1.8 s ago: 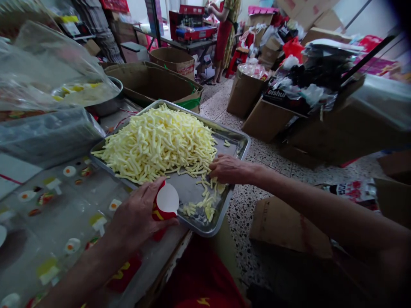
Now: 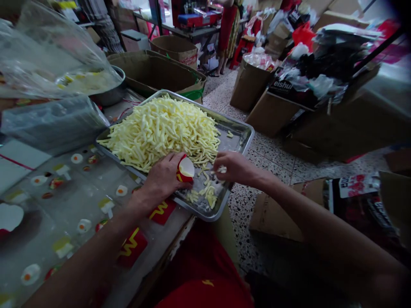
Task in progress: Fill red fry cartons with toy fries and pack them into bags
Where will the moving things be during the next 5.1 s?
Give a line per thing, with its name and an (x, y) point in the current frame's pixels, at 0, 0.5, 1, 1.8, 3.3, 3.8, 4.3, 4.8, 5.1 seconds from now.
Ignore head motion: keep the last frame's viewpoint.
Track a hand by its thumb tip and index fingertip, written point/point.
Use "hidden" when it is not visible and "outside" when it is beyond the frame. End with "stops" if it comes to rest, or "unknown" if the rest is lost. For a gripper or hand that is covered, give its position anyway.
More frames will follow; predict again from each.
red fry carton: (186, 170) (187, 160) (169, 164) (172, 166) (178, 145) (175, 157) (159, 167) (156, 170) (155, 172)
left hand: (192, 184)/(186, 154) (199, 173)/(185, 147) (183, 178)/(168, 146) (183, 181)/(169, 148) (190, 153)/(176, 134) (192, 171)/(175, 141) (176, 181)/(159, 149) (173, 183)/(158, 149) (173, 187)/(158, 151)
right hand: (217, 173)/(216, 174) (200, 162)/(193, 161) (212, 187)/(206, 185) (203, 175)/(202, 168) unknown

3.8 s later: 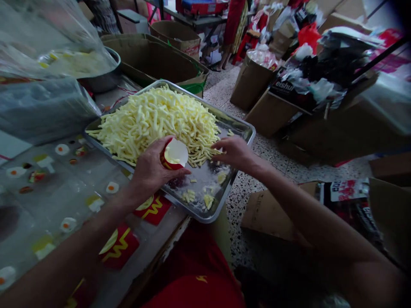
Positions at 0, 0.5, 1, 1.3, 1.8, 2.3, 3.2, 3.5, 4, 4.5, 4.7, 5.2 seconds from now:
red fry carton: (174, 156) (157, 164) (157, 167) (157, 170) (175, 169) (190, 163) (163, 153) (156, 160) (109, 183) outside outside outside
left hand: (191, 171)/(175, 138) (175, 182)/(157, 146) (171, 184)/(156, 146) (171, 188)/(156, 148) (184, 187)/(177, 151) (198, 178)/(191, 155) (179, 166)/(158, 140) (171, 175)/(148, 146) (125, 197)/(88, 171) outside unknown
right hand: (213, 156)/(211, 152) (207, 174)/(200, 164) (211, 168)/(198, 164) (208, 170)/(198, 170) (200, 174)/(197, 173) (195, 165)/(186, 167) (178, 157)/(180, 157) (182, 174)/(184, 174) (92, 207)/(96, 193) outside outside outside

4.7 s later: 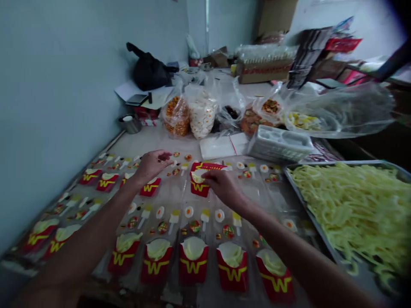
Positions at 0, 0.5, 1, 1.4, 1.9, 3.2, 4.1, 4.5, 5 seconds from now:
red fry carton: (200, 182) (173, 194) (174, 195) (174, 195) hidden hidden hidden hidden hidden
red fry carton: hidden hidden (218, 173) (238, 173) (294, 225) outside outside outside (380, 282)
bunch of yellow toy fries: hidden hidden hidden hidden hidden outside outside outside (375, 281)
left hand: (175, 160)/(172, 155) (162, 200)/(168, 182) (206, 185)/(208, 164) (224, 184)/(229, 163) (306, 245)/(309, 207) outside outside outside outside/(398, 259)
right hand: (206, 180)/(202, 178) (179, 186)/(176, 188) (222, 172)/(222, 179) (239, 175)/(238, 180) (363, 290)/(346, 278) outside outside outside outside

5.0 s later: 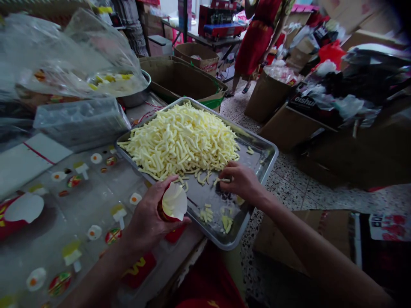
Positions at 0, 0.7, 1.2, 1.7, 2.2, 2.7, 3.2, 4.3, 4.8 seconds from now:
red fry carton: (172, 204) (179, 202) (189, 184) (186, 192) (200, 190) (213, 189) (210, 189) outside outside
left hand: (190, 215)/(177, 177) (188, 213)/(183, 177) (192, 187)/(192, 171) (193, 191)/(196, 177) (216, 206)/(203, 168) (221, 205)/(213, 170) (217, 205)/(209, 171) outside outside
right hand: (224, 181)/(220, 178) (205, 190)/(206, 192) (194, 187)/(190, 192) (195, 195)/(189, 189) (229, 181)/(226, 183) (243, 173)/(242, 171) (220, 192)/(221, 190) outside outside

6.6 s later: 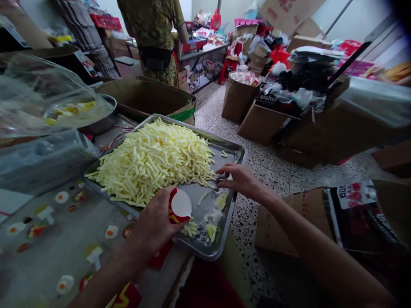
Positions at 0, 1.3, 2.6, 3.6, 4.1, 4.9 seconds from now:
red fry carton: (180, 206) (180, 193) (165, 190) (174, 208) (178, 206) (159, 210)
bunch of yellow toy fries: hidden (217, 180) (166, 194) hidden hidden hidden
left hand: (183, 216)/(175, 189) (183, 204)/(177, 179) (180, 202)/(162, 172) (180, 218)/(171, 192) (181, 214)/(180, 194) (172, 218)/(159, 188)
right hand: (218, 186)/(215, 176) (216, 184)/(216, 185) (207, 185)/(197, 188) (202, 204)/(199, 204) (180, 210)/(176, 209) (192, 191)/(195, 192)

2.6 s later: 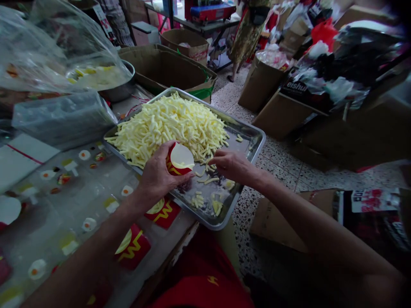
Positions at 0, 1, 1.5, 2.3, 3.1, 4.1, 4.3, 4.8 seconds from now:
red fry carton: (180, 160) (186, 179) (190, 178) (173, 177) (178, 180) (104, 216) (88, 220) (38, 245)
left hand: (193, 174)/(178, 143) (190, 189)/(185, 164) (192, 185)/(194, 167) (183, 187)/(174, 157) (184, 188)/(176, 162) (123, 221)/(93, 199) (107, 225)/(71, 203) (73, 244)/(30, 222)
right hand: (219, 164)/(209, 166) (212, 181)/(209, 181) (192, 181)/(188, 180) (203, 168)/(205, 169) (208, 181)/(208, 181) (89, 220)/(110, 219) (87, 213)/(94, 213) (38, 258)/(39, 254)

